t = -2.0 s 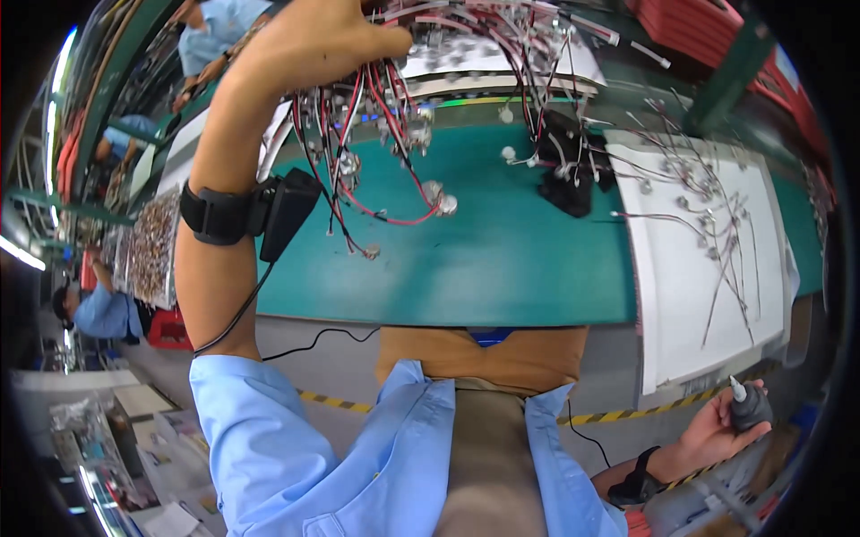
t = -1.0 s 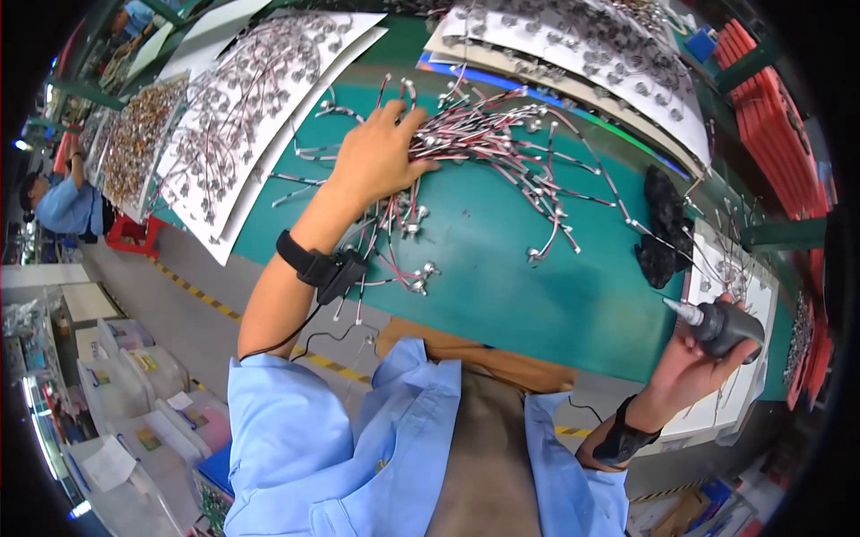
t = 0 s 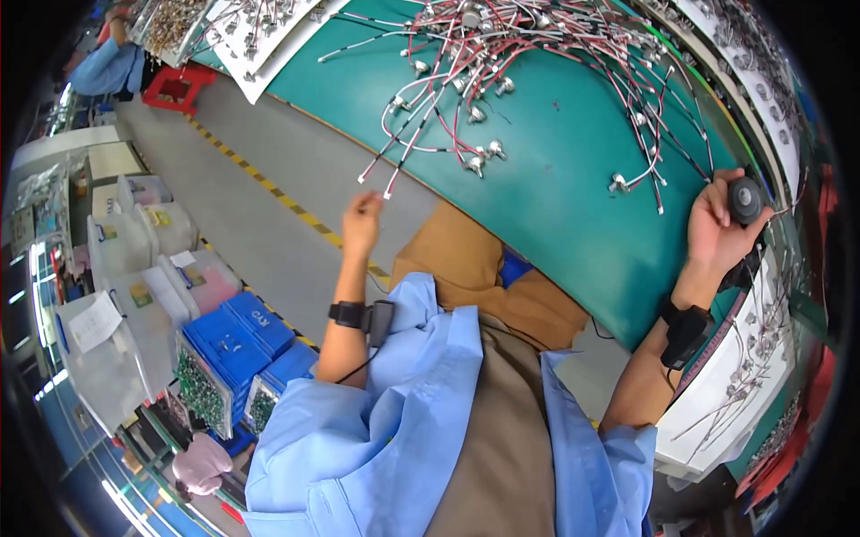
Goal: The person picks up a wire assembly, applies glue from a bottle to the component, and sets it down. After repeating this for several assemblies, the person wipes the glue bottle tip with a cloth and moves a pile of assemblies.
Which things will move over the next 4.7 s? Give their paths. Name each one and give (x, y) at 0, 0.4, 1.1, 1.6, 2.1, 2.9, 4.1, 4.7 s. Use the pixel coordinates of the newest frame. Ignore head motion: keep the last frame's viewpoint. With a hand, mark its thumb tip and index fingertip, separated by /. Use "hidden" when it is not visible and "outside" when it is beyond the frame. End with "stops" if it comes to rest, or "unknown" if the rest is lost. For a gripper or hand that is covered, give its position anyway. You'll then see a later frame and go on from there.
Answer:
dark glue bottle with white nozzle: (746, 200) (754, 210) hidden hidden hidden hidden (756, 214) (761, 228)
wire assembly with metal potentiometer: hidden (373, 244) (373, 244) (373, 244) (384, 250) (222, 250) (402, 65) (653, 117)
left hand: (379, 197)/(375, 196) (380, 268)/(386, 273) (350, 278)/(358, 278) (365, 262)/(371, 265) (375, 258)/(380, 261) (206, 247)/(207, 243) (434, 64)/(435, 56) (687, 144)/(678, 131)

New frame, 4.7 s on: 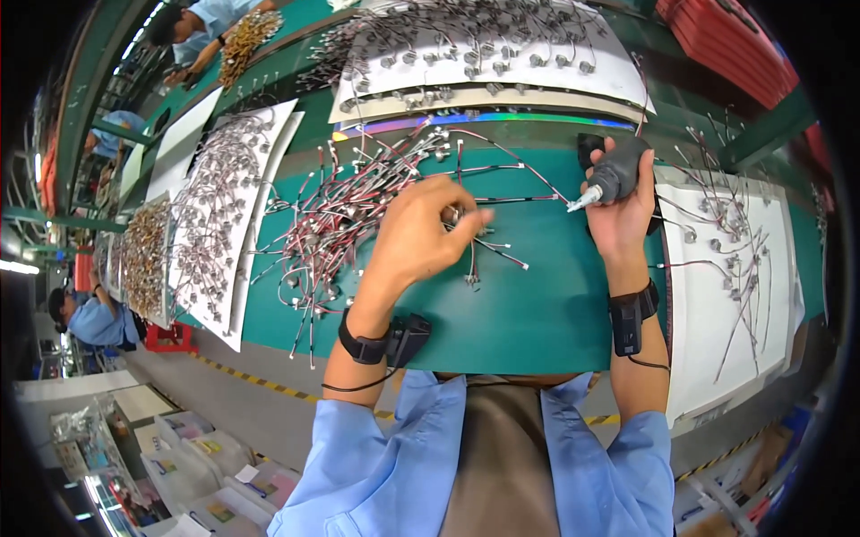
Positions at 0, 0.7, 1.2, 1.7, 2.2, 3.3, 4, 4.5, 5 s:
dark glue bottle with white nozzle: (614, 173) (607, 177) (606, 176) (631, 166) (607, 175) (618, 182) (630, 172) (636, 177) (637, 180)
wire assembly with metal potentiometer: (450, 215) (429, 238) (385, 246) (424, 176) (458, 183) (460, 188) (435, 178) stops
left hand: (477, 216)/(467, 210) (494, 245)/(470, 251) (416, 246)/(407, 228) (436, 192)/(440, 178) (473, 220)/(477, 203) (475, 227)/(472, 210) (456, 209)/(449, 194) stops
right hand: (651, 159)/(608, 145) (644, 157)/(599, 147) (642, 159)/(602, 151) (677, 153)/(631, 132) (634, 176)/(612, 135) (657, 170)/(615, 150) (659, 167)/(608, 154) (663, 171)/(615, 158) (664, 171)/(616, 158)

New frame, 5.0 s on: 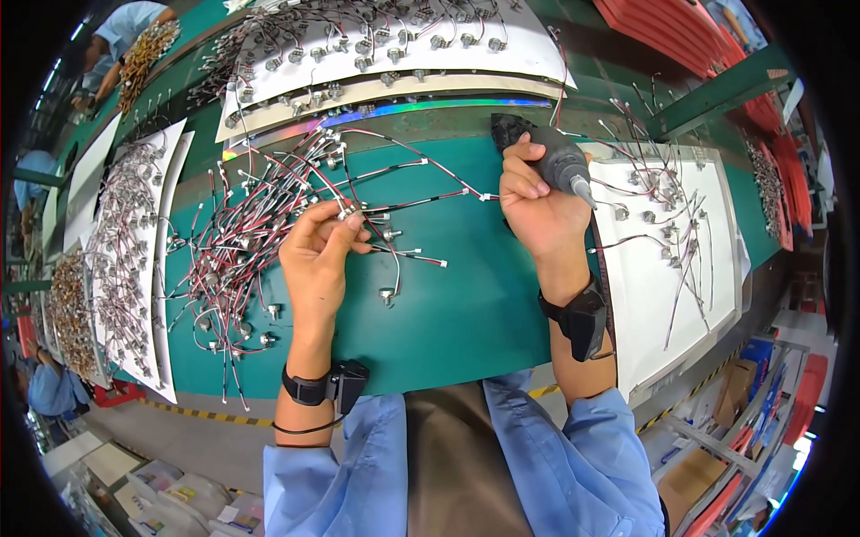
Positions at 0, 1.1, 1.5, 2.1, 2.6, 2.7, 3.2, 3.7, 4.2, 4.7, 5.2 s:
dark glue bottle with white nozzle: (559, 161) (529, 179) (527, 210) (526, 217) (522, 218) (523, 219) (524, 221) (519, 221) (525, 222) stops
wire assembly with metal potentiometer: (329, 185) (361, 192) (367, 194) (371, 198) stops
left hand: (353, 220)/(345, 204) (378, 231)/(373, 213) (380, 236)/(379, 219) (384, 243)/(381, 223) stops
right hand: (590, 148)/(534, 140) (584, 179)/(543, 124) (545, 239)/(545, 143) (530, 248)/(552, 152) (516, 249)/(553, 152) (516, 249)/(554, 156) (519, 253)/(554, 161) (517, 258)/(537, 168) (513, 258)/(552, 164) (502, 259)/(548, 164) (517, 254)/(554, 163)

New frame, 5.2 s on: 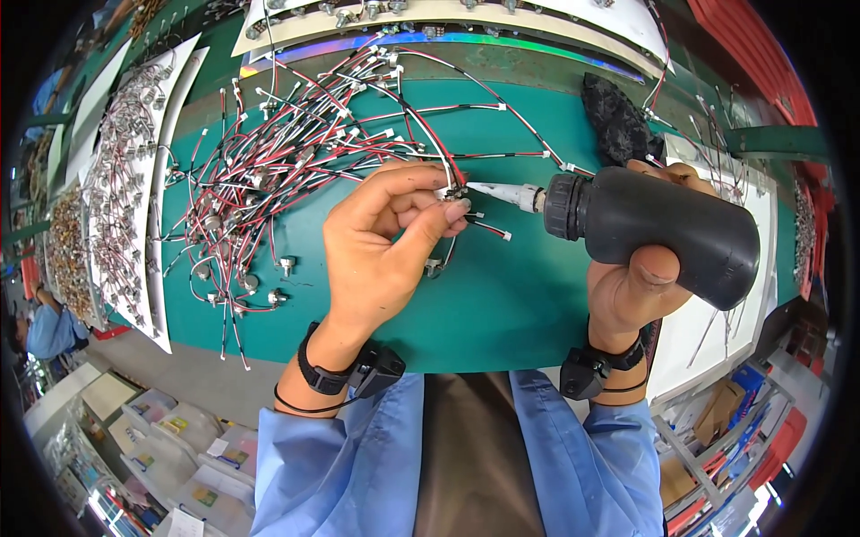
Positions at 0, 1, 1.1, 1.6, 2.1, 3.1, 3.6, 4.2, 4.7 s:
dark glue bottle with white nozzle: (654, 228) (686, 170) (656, 170) (628, 164) (623, 167) (719, 198) (721, 202) (729, 211) (737, 216)
wire assembly with metal potentiometer: (437, 142) (429, 147) (440, 148) (452, 145) (452, 151) hidden outside outside hidden
left hand: (446, 210)/(445, 180) (441, 211)/(435, 185) (447, 213)/(441, 187) (454, 220)/(446, 189) (456, 224)/(447, 193) unknown
right hand: (645, 278)/(686, 166) (740, 175)/(708, 137) (708, 172)/(664, 127) (675, 162)/(625, 118) (672, 163)/(621, 121) (748, 218)/(732, 189) (746, 222)/(731, 194) (753, 232)/(739, 207) (756, 240)/(747, 221)

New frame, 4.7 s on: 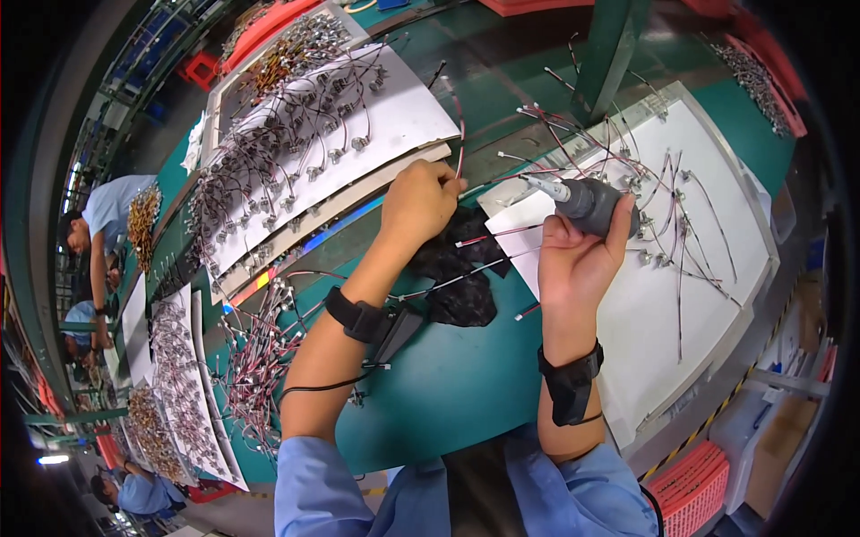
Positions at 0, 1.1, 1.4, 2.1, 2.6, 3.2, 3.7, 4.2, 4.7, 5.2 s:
dark glue bottle with white nozzle: (591, 207) (393, 285) (377, 334) (375, 350) (373, 351) (374, 348) (373, 348) (372, 345) (375, 329) (440, 235)
wire assembly with metal potentiometer: (462, 141) (283, 316) (298, 329) (303, 332) (305, 332) (305, 332) (305, 332) (305, 332) (303, 333) (286, 342)
left hand: (463, 185)/(448, 185) (324, 357)/(317, 341) (332, 366)/(323, 349) (337, 368)/(326, 354) stops
right hand: (634, 204)/(608, 197) (397, 288)/(393, 219) (366, 366)/(380, 265) (355, 393)/(388, 277) (358, 396)/(387, 283) (358, 389)/(386, 280) (357, 387)/(386, 281) (355, 384)/(385, 278) (359, 360)/(384, 265) (452, 223)/(449, 196)

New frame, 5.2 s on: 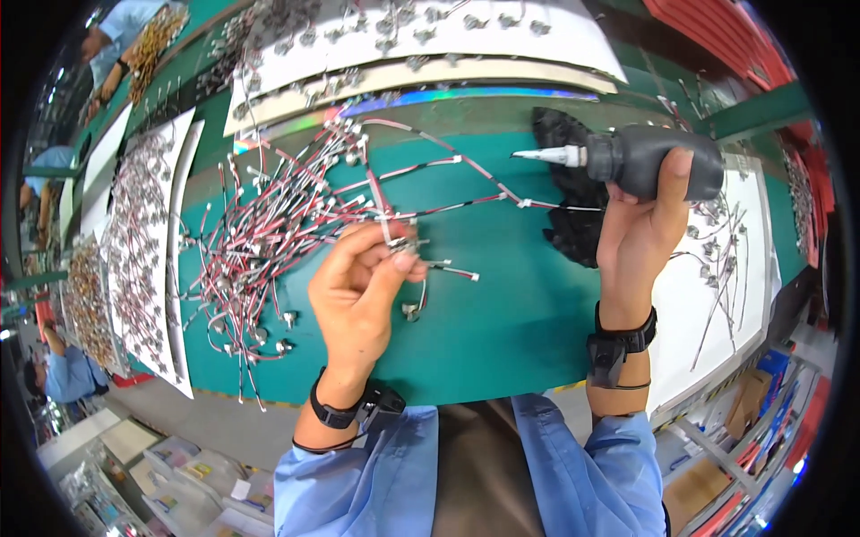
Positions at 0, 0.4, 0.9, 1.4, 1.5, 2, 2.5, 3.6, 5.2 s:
dark glue bottle with white nozzle: (648, 162) (708, 172) (712, 177) (706, 164) (684, 153) (571, 160) (609, 198) hidden (588, 234)
wire assembly with metal potentiometer: (376, 197) outside outside hidden hidden hidden hidden hidden hidden
wire assembly with metal potentiometer: (423, 290) (423, 290) (423, 290) (423, 290) (423, 290) (423, 290) (395, 210) (410, 216) (405, 218)
left hand: (408, 258)/(401, 231) (458, 7)/outside (541, 3)/outside (347, 56)/(333, 48) (285, 223)/(275, 206) (401, 314)/(391, 298) (420, 255)/(409, 236) (427, 268)/(421, 243) (430, 269)/(420, 248)
right hand: (690, 165)/(663, 135) (745, 183)/(722, 163) (741, 188)/(722, 178) (737, 164)/(717, 154) (722, 152)/(699, 142) (606, 143)/(580, 140) (656, 199)/(623, 140) unknown

